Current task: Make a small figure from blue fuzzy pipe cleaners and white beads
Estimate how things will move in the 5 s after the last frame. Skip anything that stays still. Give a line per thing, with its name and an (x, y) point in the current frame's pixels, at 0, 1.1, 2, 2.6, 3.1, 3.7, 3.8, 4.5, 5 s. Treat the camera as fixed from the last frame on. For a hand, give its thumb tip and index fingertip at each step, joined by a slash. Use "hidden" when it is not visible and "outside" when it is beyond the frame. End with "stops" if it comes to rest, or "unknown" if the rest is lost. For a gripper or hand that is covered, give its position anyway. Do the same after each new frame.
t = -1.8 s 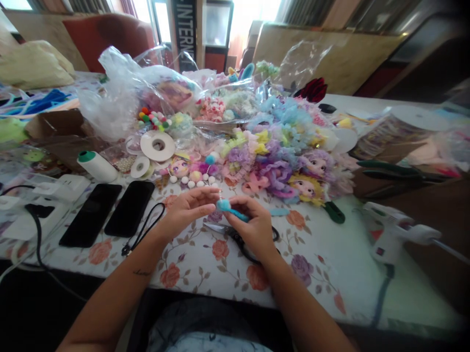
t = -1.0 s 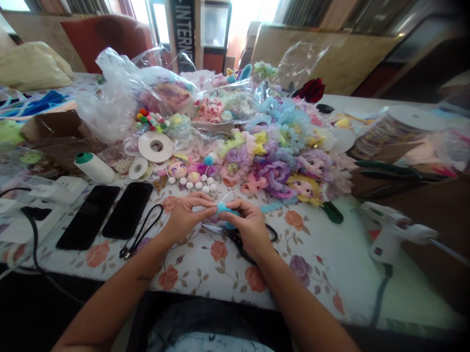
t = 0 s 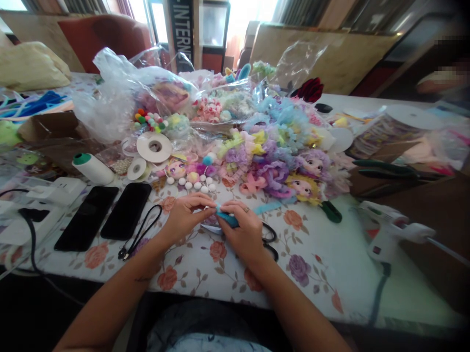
left hand: (218, 210)/(218, 207) (218, 209)/(213, 207) (214, 215)/(211, 209) (215, 215)/(214, 208) (214, 208)/(213, 204) (215, 206)/(216, 200) (218, 211)/(218, 203) (210, 198)/(212, 199) (218, 212)/(218, 209)

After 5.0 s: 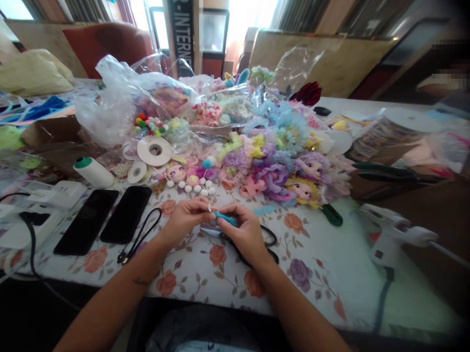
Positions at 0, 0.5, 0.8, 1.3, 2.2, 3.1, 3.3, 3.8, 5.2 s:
blue fuzzy pipe cleaner with white bead: (226, 219) (228, 225) (224, 230) (225, 228) (226, 219) (216, 216) (216, 216) (214, 220) (215, 213)
left hand: (218, 216)/(217, 213) (213, 216)/(220, 196) (217, 220)/(223, 212) (219, 221)/(227, 212) (216, 207)/(219, 201) (217, 207)/(218, 201) (215, 207)/(218, 201) (216, 207)/(217, 204) (217, 209)/(219, 206)
right hand: (218, 217)/(221, 216) (223, 223)/(224, 222) (223, 230)/(221, 232) (224, 226)/(221, 229) (223, 215)/(219, 210) (220, 219)/(211, 216) stops

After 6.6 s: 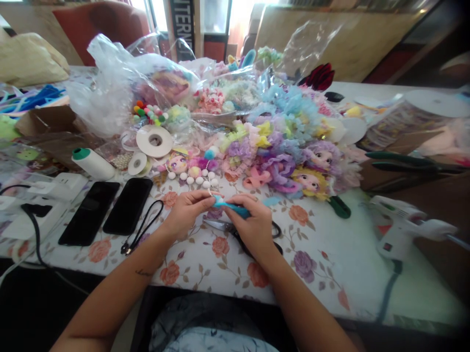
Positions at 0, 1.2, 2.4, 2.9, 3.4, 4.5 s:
blue fuzzy pipe cleaner with white bead: (232, 208) (219, 206) (215, 225) (214, 227) stops
white hot glue gun: (402, 223) (402, 223) (402, 223) (339, 225) (257, 229) (254, 228)
left hand: (217, 199)/(222, 196) (220, 203)/(221, 207) (211, 191)/(213, 189) (211, 194)/(213, 192) (209, 193)/(212, 190) (211, 196)/(214, 193)
right hand: (225, 205)/(225, 205) (220, 211)/(214, 213) unknown

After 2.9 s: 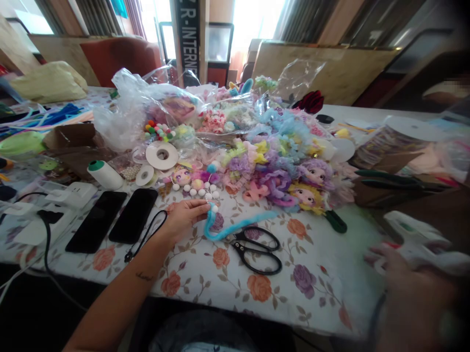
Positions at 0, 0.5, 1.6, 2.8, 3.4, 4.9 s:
white hot glue gun: (328, 236) (253, 235) stops

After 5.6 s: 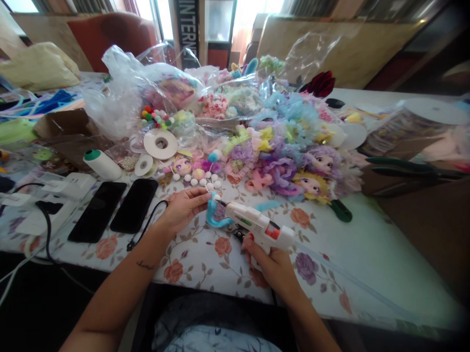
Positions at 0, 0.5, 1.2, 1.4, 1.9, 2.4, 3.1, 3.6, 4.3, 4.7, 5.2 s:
blue fuzzy pipe cleaner with white bead: (217, 224) (217, 224) (217, 224) (217, 224) (217, 223) (214, 218) (216, 217) (214, 199) (224, 207) (219, 202) (218, 202)
white hot glue gun: (258, 227) (262, 225) (260, 226) (263, 226) (264, 227) (435, 237) (400, 222) stops
left hand: (213, 194)/(212, 193) (214, 195)/(215, 194) (212, 195)/(212, 193) (212, 195)/(213, 192) (208, 193)/(208, 189) (203, 192)/(204, 187) (210, 187)/(206, 187) (207, 187)/(207, 183) (215, 193)/(216, 189) (217, 194)/(217, 192) (218, 197)/(218, 194)
right hand: (244, 235)/(246, 252) (245, 233)/(246, 250) (245, 235)/(246, 250) (246, 234)/(246, 250) (245, 235)/(240, 236) (393, 234)/(390, 241) (307, 227)/(305, 228) (208, 201)/(222, 193) (222, 204)/(219, 203) stops

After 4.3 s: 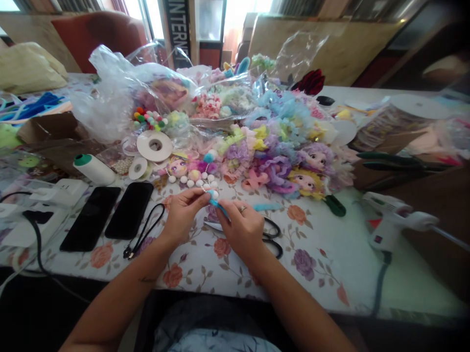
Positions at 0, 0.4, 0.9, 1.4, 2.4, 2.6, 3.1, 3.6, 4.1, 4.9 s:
blue fuzzy pipe cleaner with white bead: (221, 208) (216, 204) (215, 204) (223, 209) (224, 211) (228, 210) (227, 212) (224, 212) (225, 212) (232, 208)
left hand: (212, 194)/(212, 190) (214, 195)/(213, 194) (215, 198)/(215, 195) (215, 199)/(216, 193) (216, 200)/(218, 195) (217, 201)/(219, 196) (217, 204)/(219, 196) (216, 201)/(220, 197) (216, 202)/(222, 196) (218, 206)/(220, 191)

